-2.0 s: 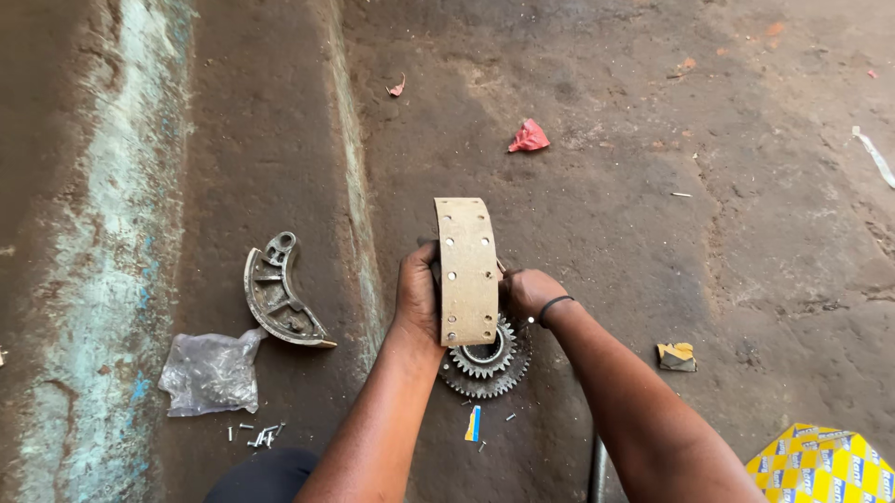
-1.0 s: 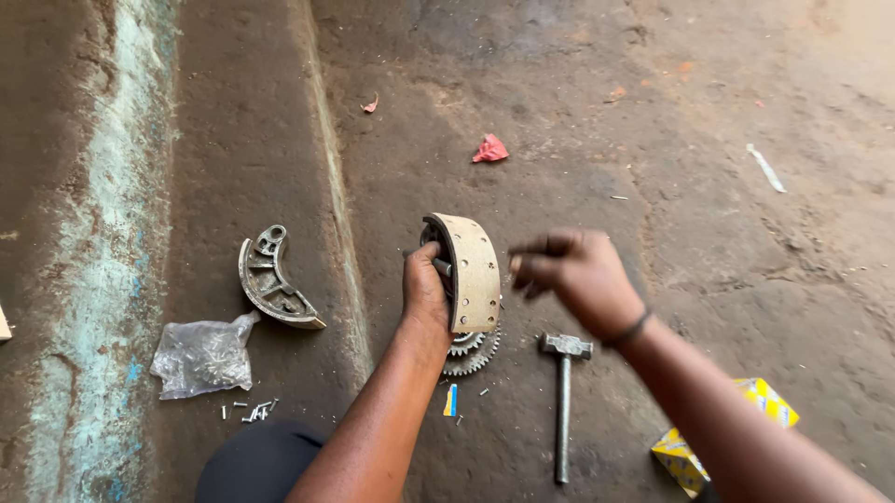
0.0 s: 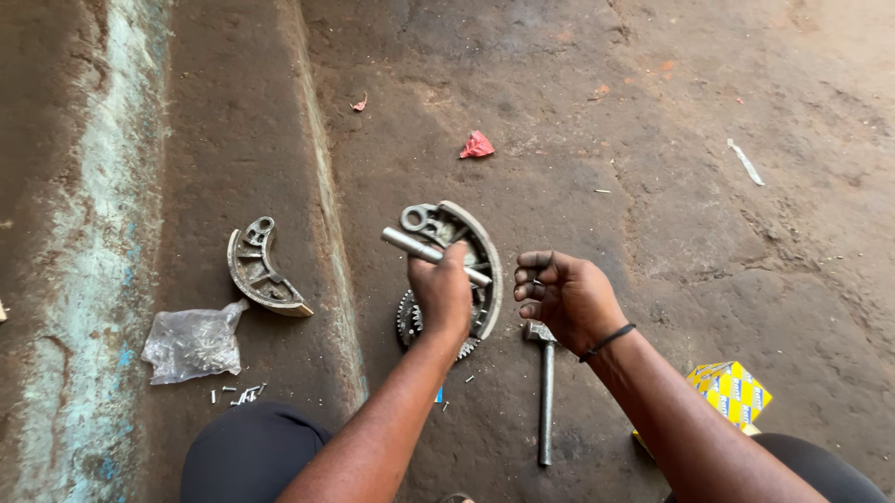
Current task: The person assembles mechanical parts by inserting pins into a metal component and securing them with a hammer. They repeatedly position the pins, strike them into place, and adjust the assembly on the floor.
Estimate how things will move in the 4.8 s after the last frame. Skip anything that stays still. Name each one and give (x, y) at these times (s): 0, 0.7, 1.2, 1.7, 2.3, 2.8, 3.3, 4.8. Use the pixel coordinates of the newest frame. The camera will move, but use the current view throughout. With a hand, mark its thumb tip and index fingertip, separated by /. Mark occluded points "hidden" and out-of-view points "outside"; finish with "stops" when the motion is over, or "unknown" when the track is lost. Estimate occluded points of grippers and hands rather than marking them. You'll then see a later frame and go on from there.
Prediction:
curved brake shoe with tan perforated lining: (471, 256) (474, 248) (469, 264) (463, 278) (457, 278) (460, 273) (459, 278) (474, 291)
steel punch rod: (435, 257) (440, 249) (405, 249) (372, 231) (375, 242) (386, 227) (399, 232) (485, 255)
left hand: (458, 246)/(449, 236) (464, 240)/(451, 235) (408, 234)/(422, 251) (378, 212)/(393, 232) (384, 220)/(399, 241) (401, 209)/(410, 225) (418, 218)/(418, 236) (494, 262)/(482, 245)
right hand: (539, 274)/(523, 261) (490, 299)/(484, 296) (513, 283)/(515, 305) (512, 278)/(524, 297) (495, 280)/(492, 281) (494, 262)/(487, 266) (488, 269)/(483, 274) (487, 269)/(481, 274)

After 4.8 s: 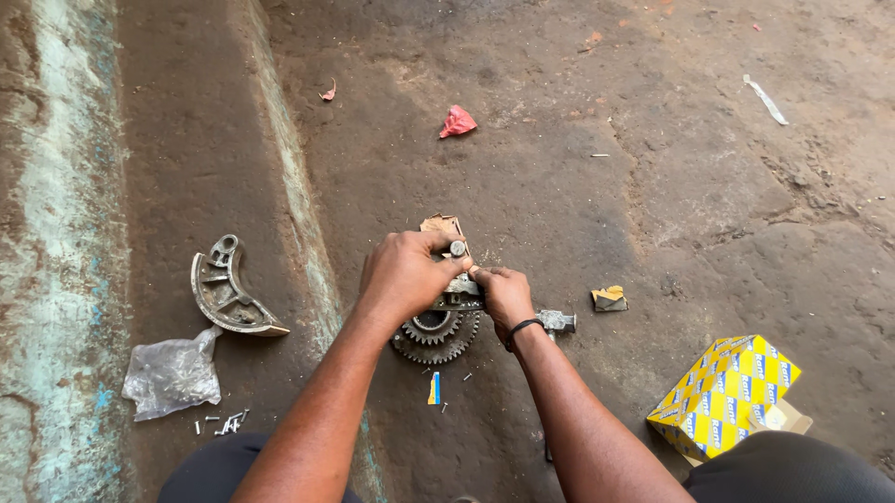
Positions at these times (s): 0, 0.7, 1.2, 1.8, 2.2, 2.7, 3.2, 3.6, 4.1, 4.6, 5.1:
curved brake shoe with tan perforated lining: (454, 291) (455, 290) (461, 296) (463, 293) (463, 292) stops
metal-handled hammer: (555, 326) (555, 326) (555, 326) (555, 326) (555, 326) (552, 344) (506, 216) (499, 214) (516, 247) (488, 267) (485, 256)
left hand: (467, 262)/(454, 243) (465, 250)/(457, 234) (478, 254)/(462, 238) (471, 257)/(461, 239) (471, 261)/(462, 245) (472, 260)/(461, 246) (483, 263)/(470, 247) (480, 258)/(471, 242) (483, 259)/(473, 245) (482, 265)/(464, 260) (480, 263)/(469, 255)
right hand: (469, 263)/(466, 267) (476, 271)/(474, 260) (481, 276)/(474, 265) (507, 293)/(503, 292) (508, 350)/(517, 339) (547, 338)/(560, 340) (511, 232)/(527, 176) (535, 240)/(539, 170) (540, 269)/(547, 213) (514, 289)/(513, 231) (513, 277)/(511, 216)

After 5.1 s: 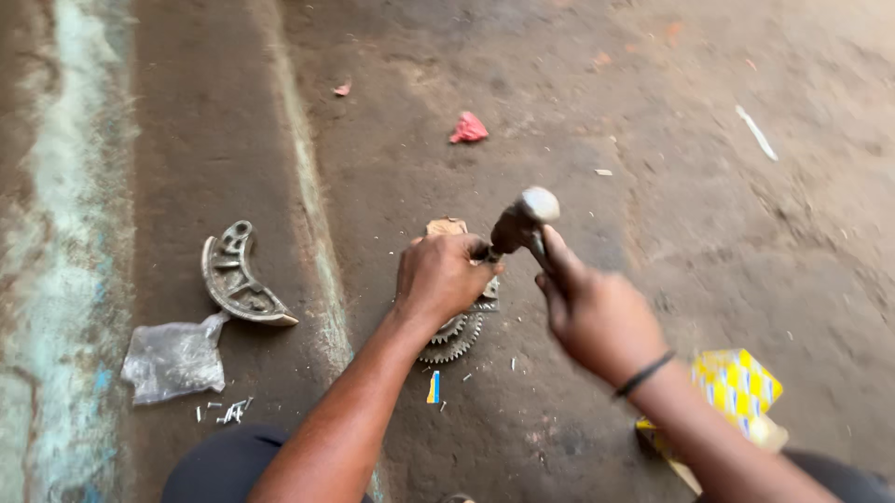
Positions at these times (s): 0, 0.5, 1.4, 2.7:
curved brake shoe with tan perforated lining: (487, 292) (486, 288) (469, 284) (468, 296)
steel punch rod: (488, 257) (476, 252) (456, 237) (477, 249)
metal-handled hammer: (543, 256) (566, 298) (594, 355) (594, 355)
left hand: (499, 265)/(488, 257) (494, 258)/(477, 251) (471, 239)/(457, 234) (488, 255)/(473, 246)
right hand: (538, 281)/(538, 222) (565, 316)/(569, 296) (488, 275)/(483, 276) (481, 280)/(478, 282)

